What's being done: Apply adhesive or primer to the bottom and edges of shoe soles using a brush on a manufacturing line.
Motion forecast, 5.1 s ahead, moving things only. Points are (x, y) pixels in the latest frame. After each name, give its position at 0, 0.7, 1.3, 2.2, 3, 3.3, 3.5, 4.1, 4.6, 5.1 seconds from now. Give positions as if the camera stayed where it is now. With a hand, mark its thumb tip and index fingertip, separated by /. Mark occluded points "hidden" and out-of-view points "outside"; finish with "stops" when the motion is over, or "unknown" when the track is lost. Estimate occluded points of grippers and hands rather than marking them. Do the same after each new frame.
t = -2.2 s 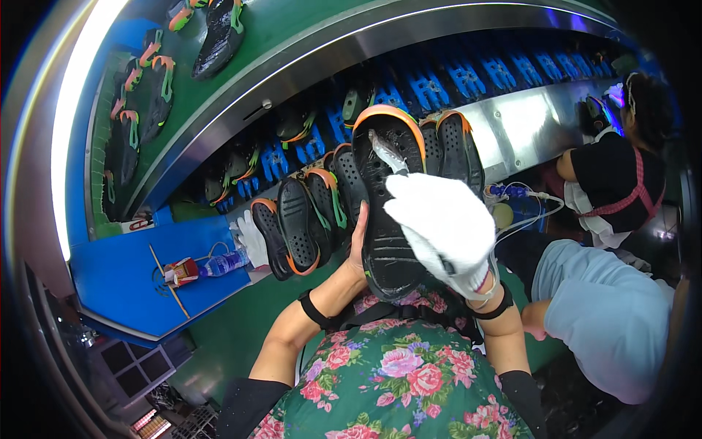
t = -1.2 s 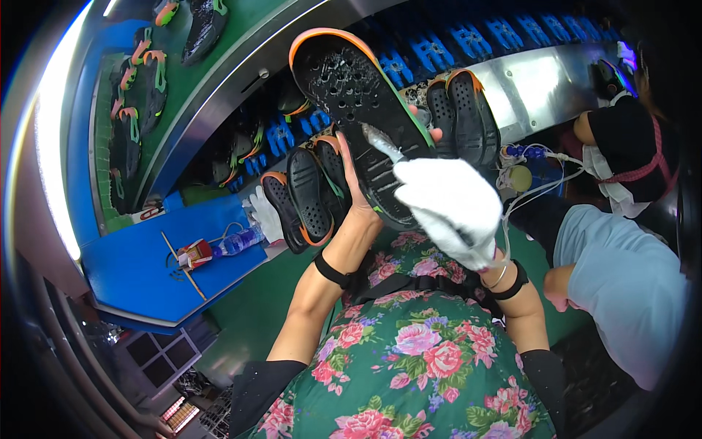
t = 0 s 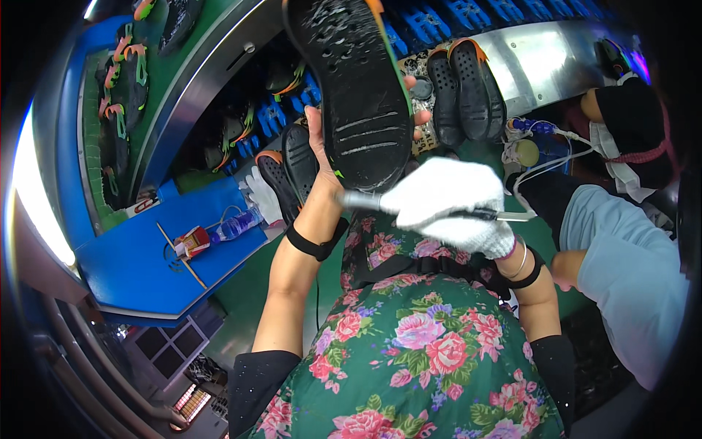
black sole with orange and green trim: (356, 88) (406, 103) (386, 124) outside stops
black sole with orange and green trim: hidden hidden hidden hidden hidden hidden hidden (338, 167) (392, 188) (388, 145)
glue brush with feed tube: (378, 203) (357, 218) (408, 77) (455, 138) (478, 136) (476, 135) (471, 133) (462, 116) (396, 138) (371, 84)
left hand: (289, 105)/(386, 66) (337, 92)/(382, 92) (336, 120)/(396, 116) outside unknown
right hand: (410, 226)/(403, 219) (396, 238)/(379, 236) (429, 130)/(411, 116) (461, 144)/(455, 131) (484, 144)/(479, 130) (486, 145)/(479, 131) (477, 141)/(470, 126) (482, 134)/(477, 114) (427, 156)/(416, 130) (409, 136)/(390, 111)

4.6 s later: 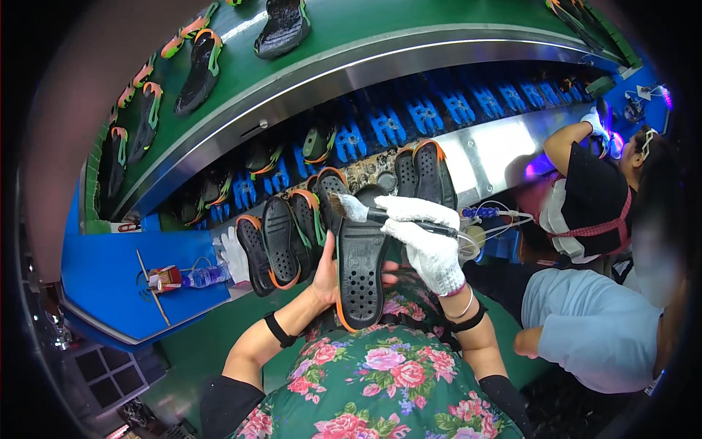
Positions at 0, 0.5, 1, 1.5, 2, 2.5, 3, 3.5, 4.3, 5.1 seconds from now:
black sole with orange and green trim: (361, 258) (365, 221) (373, 224) (357, 204) (348, 209) (348, 197) (338, 187) (336, 174) (329, 165) (341, 161)
glue brush with feed tube: (373, 215) (366, 174) (375, 171) (340, 199) (344, 215) (351, 222) (351, 233) (351, 237) (353, 242) (363, 247)
left hand: (322, 227)/(385, 240) (309, 207)/(367, 190) (318, 211)/(379, 196) (309, 207)/(360, 186) (304, 204)/(360, 195) (294, 193)/(373, 200) (283, 185)/(366, 185) (272, 177)/(356, 169) (255, 176)/(353, 156) (261, 172)/(362, 153)
right hand: (394, 230)/(388, 211) (385, 212)/(376, 193) (391, 223)/(378, 201) (357, 251)/(341, 234) (373, 250)/(362, 237) (363, 266)/(351, 248) (374, 267)/(365, 255) (370, 271)/(358, 265) (375, 269)/(371, 259) (386, 276)/(381, 267)

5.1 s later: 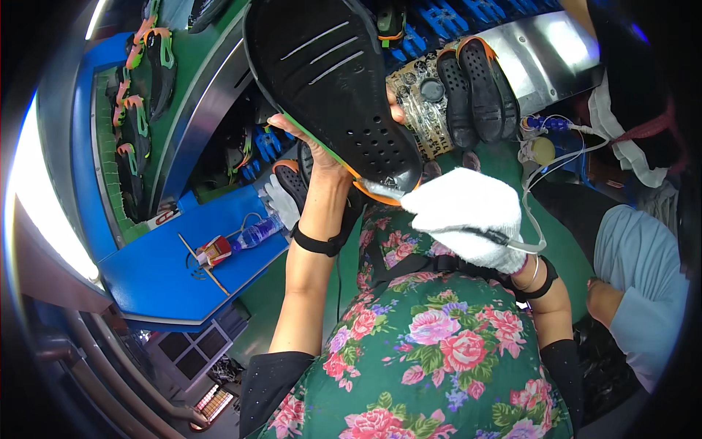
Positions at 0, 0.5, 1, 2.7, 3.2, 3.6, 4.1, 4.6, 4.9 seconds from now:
black sole with orange and green trim: (335, 93) (352, 95) (376, 99) (403, 137) (426, 145) (422, 142) (402, 114) (369, 102) (362, 94)
glue brush with feed tube: (395, 196) (390, 194) (412, 210) (423, 161) (432, 76) (425, 99) (407, 145) (420, 132) (411, 168)
left hand: (249, 135)/(368, 72) (267, 119)/(378, 71) (283, 110)/(401, 68) (340, 151)/(395, 137) (374, 148)/(443, 128) (380, 151)/(439, 136) (356, 123)/(437, 104) (335, 109)/(422, 74) (332, 102)/(424, 67)
right hand: (429, 230)/(420, 221) (423, 239)/(408, 234) (443, 230)/(441, 222) (447, 198)/(443, 189) (458, 156)/(430, 132) (455, 177)/(434, 163) (442, 194)/(425, 182) (447, 203)/(430, 185) (448, 218)/(433, 205)

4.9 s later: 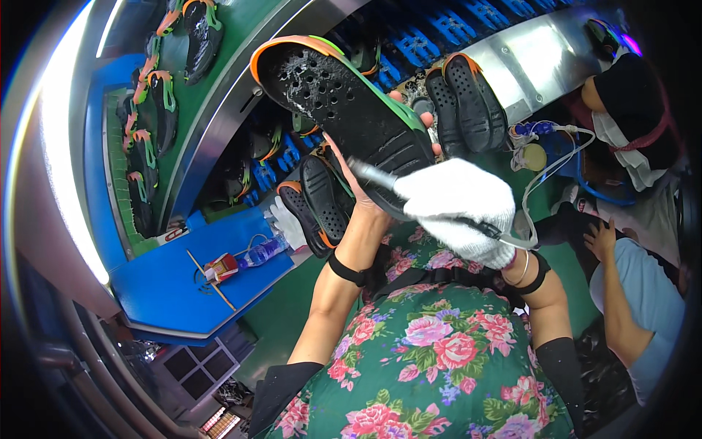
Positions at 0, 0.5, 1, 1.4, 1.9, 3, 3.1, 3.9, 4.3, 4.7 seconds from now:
black sole with orange and green trim: (346, 121) (363, 108) (371, 127) (406, 129) (383, 116) outside stops
black sole with orange and green trim: hidden hidden hidden hidden hidden hidden hidden outside (295, 53) (407, 204)
glue brush with feed tube: (386, 180) (393, 194) (388, 232) (384, 232) (393, 223) (468, 158) (469, 159) (497, 152) (528, 138) (443, 161)
left hand: (321, 129)/(396, 92) (310, 128)/(384, 85) (315, 125)/(408, 100) (359, 120)/(401, 117) (349, 116)/(408, 112) (239, 20)/outside (243, 19)/outside outside (213, 106)/(196, 100) (369, 130)/(391, 138)
right hand: (423, 221)/(405, 210) (419, 235)/(404, 227) (419, 241)/(411, 232) (423, 251)/(406, 248) (422, 220)/(416, 212) (482, 164)/(472, 149) (484, 164)/(474, 149) (511, 157)/(502, 141) (545, 154)/(553, 141) (469, 174)/(460, 152)

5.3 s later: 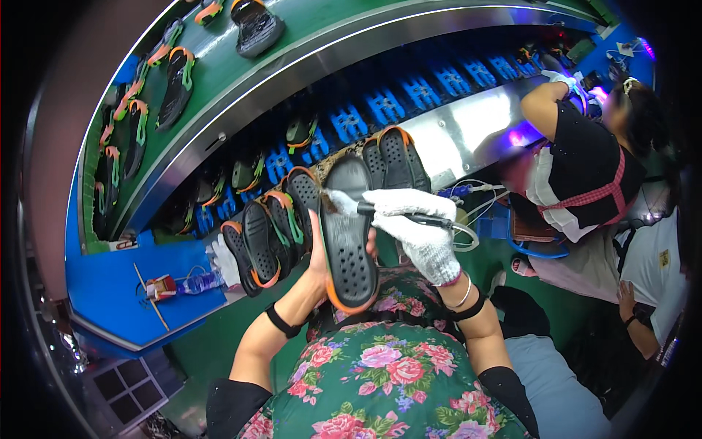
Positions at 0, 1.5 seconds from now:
black sole with orange and green trim: (349, 233) (348, 204)
glue brush with feed tube: (362, 207) (348, 188)
left hand: (304, 210)/(370, 215) (304, 197)/(346, 178)
right hand: (383, 219)/(376, 202) (378, 227)/(363, 208)

